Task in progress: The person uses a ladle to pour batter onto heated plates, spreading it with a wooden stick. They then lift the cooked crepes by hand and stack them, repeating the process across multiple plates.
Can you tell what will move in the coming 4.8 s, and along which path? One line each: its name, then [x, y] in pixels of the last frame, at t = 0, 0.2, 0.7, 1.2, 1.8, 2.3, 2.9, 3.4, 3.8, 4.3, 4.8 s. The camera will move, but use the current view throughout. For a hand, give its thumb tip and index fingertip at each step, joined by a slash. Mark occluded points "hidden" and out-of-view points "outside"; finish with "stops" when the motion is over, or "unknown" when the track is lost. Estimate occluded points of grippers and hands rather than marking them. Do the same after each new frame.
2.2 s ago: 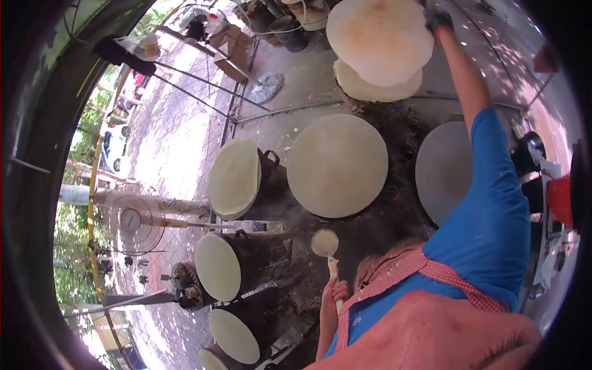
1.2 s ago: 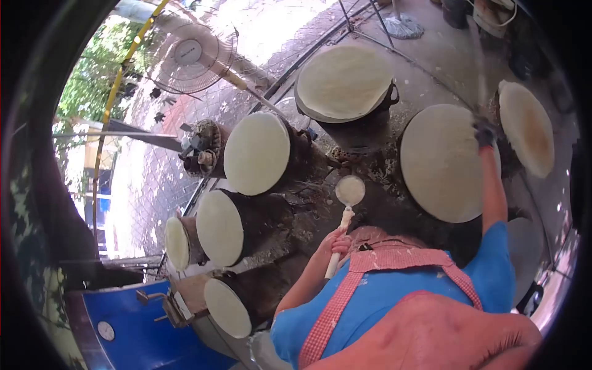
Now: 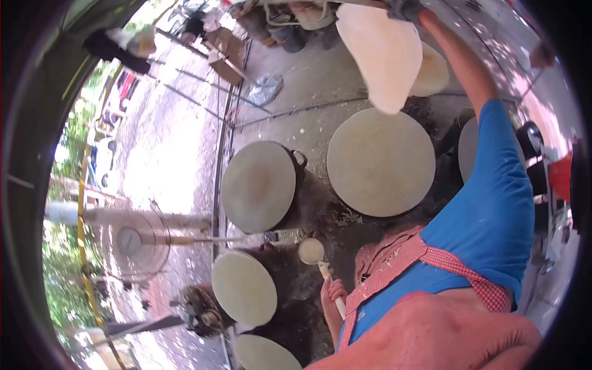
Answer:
ladle with pale handle: [323, 268] [334, 253] [335, 261] [345, 287] outside outside outside outside outside outside outside
long flat wooden spreader stick: [338, 3] [347, 28] [363, 90] [345, 88] outside outside outside outside outside outside hidden
thin round crepe: [382, 54] [414, 48] [396, 62] [396, 62] hidden hidden hidden hidden hidden hidden hidden
left hand: [327, 278]/[329, 288] [335, 264]/[336, 275] [339, 278]/[340, 287] [350, 286]/[353, 288] outside outside outside outside outside outside outside
right hand: [392, 17]/[393, 16] [395, 14]/[396, 12] [403, 87]/[402, 84] [378, 97]/[371, 87] [330, 359]/[324, 356] [327, 368]/[321, 367] outside outside outside outside outside

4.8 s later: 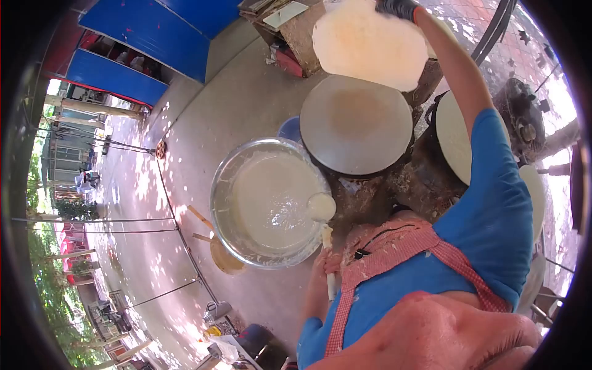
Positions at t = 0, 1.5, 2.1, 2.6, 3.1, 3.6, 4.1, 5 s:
ladle with pale handle: [327, 235] hidden [347, 195] [277, 227] [274, 234] [124, 289] [231, 234] [333, 103]
long flat wooden spreader stick: hidden hidden [436, 13] [296, 171] [309, 224] [191, 188] [299, 209] [398, 123]
thin round crepe: [370, 44] [409, 20] [420, 34] stops
right hand: [380, 8]/[385, 8] [450, 19]/[452, 22] [444, 37]/[450, 39] [325, 149]/[322, 142] [338, 229]/[341, 219] [286, 221]/[282, 203] [365, 233]/[361, 236] [422, 162]/[422, 157]

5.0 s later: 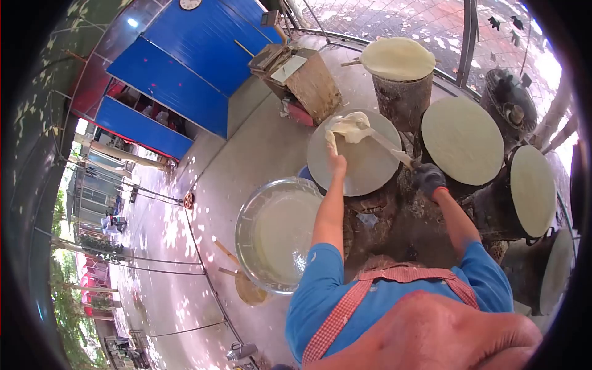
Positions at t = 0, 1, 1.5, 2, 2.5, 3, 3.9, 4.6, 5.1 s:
ladle with pale handle: [331, 139] [310, 203] [313, 203] [315, 213] [313, 247] [316, 262] [309, 281] [293, 295] [312, 277]
long flat wooden spreader stick: [384, 142] [372, 140] [351, 138] [348, 151] [352, 142] [330, 134] [419, 171] [350, 193] [387, 170]
left hand: [335, 153]/[328, 142] [313, 232]/[305, 215] [321, 230]/[310, 214] [324, 234]/[311, 220] [330, 262]/[313, 255] [335, 273]/[317, 268] [320, 295]/[309, 287] [296, 313]/[304, 315] [315, 295]/[317, 301]
right hand: [412, 171]/[413, 167] [388, 165]/[385, 160] [390, 160]/[384, 154] [396, 156]/[388, 153] [389, 138]/[385, 139] [376, 131]/[373, 132] [462, 178]/[463, 180] [383, 218]/[384, 215] [407, 197]/[407, 197]

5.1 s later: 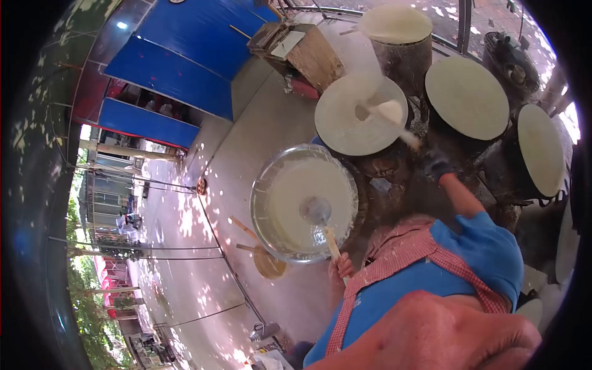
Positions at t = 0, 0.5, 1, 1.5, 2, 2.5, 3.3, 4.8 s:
ladle with pale handle: [330, 238] [355, 216] [340, 224] [335, 222] [340, 153] [352, 185] [306, 232] [232, 235]
long flat wooden spreader stick: [395, 127] [386, 84] [396, 104] [383, 99] [410, 111] [381, 155] [368, 164] [282, 193]
left hand: [334, 256]/[337, 263] [355, 233]/[359, 243] [344, 239]/[347, 246] [334, 233]/[337, 238] [346, 158]/[346, 164] [355, 194]/[359, 197] [308, 238]/[307, 243] [241, 249]/[243, 254]
right hand: [417, 153]/[418, 153] [410, 102]/[413, 103] [408, 137]/[408, 135] [405, 113]/[405, 111] [434, 142]/[435, 141] [422, 172]/[418, 164] [402, 192]/[407, 185] [348, 199]/[346, 194]

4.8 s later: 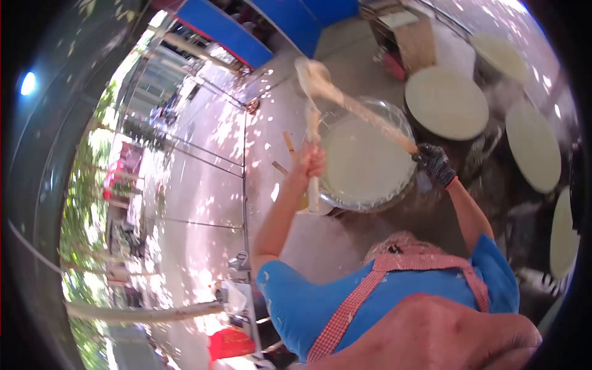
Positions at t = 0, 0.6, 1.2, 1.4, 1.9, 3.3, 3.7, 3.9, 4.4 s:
ladle with pale handle: [313, 120] [508, 226] hidden hidden hidden hidden hidden hidden hidden
long flat wooden spreader stick: [368, 117] [502, 253] hidden hidden hidden hidden hidden hidden hidden
left hand: [314, 139]/[313, 145] [503, 225]/[509, 232] unknown
right hand: [423, 151]/[423, 147] [490, 300]/[491, 298] unknown

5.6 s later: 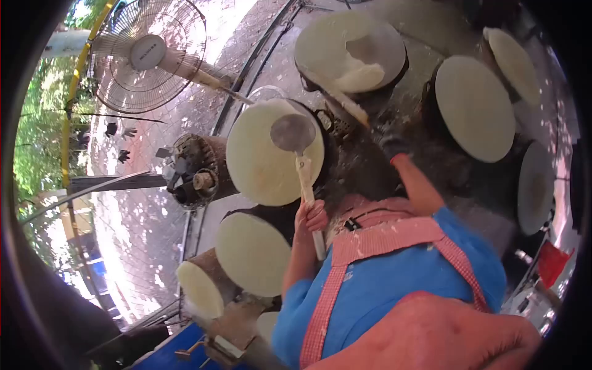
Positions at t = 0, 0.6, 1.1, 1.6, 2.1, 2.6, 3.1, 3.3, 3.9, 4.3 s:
ladle with pale handle: [303, 171] [306, 189] [339, 156] [334, 161] [317, 158] [314, 116] [354, 86] [343, 120] [378, 206] [366, 244]
long flat wooden spreader stick: [338, 96] [398, 70] [389, 61] [381, 46] [376, 62] [406, 49] [382, 85] [371, 89] [370, 125] [323, 193]
left hand: [306, 198]/[312, 196] [313, 220]/[318, 225] [336, 181]/[336, 192] [338, 181]/[337, 193] [318, 183]/[323, 174] [316, 129]/[314, 138] [361, 91]/[359, 96] [351, 127]/[351, 134] [384, 213]/[383, 215] [374, 248]/[374, 250]
right hand: [385, 134]/[385, 126] [408, 113]/[410, 110] [410, 91]/[409, 84] [389, 60]/[394, 58] [402, 87]/[396, 84] [422, 73]/[421, 72] [413, 118]/[412, 114] [425, 132]/[424, 127] [423, 138]/[423, 128] [371, 170]/[357, 160]

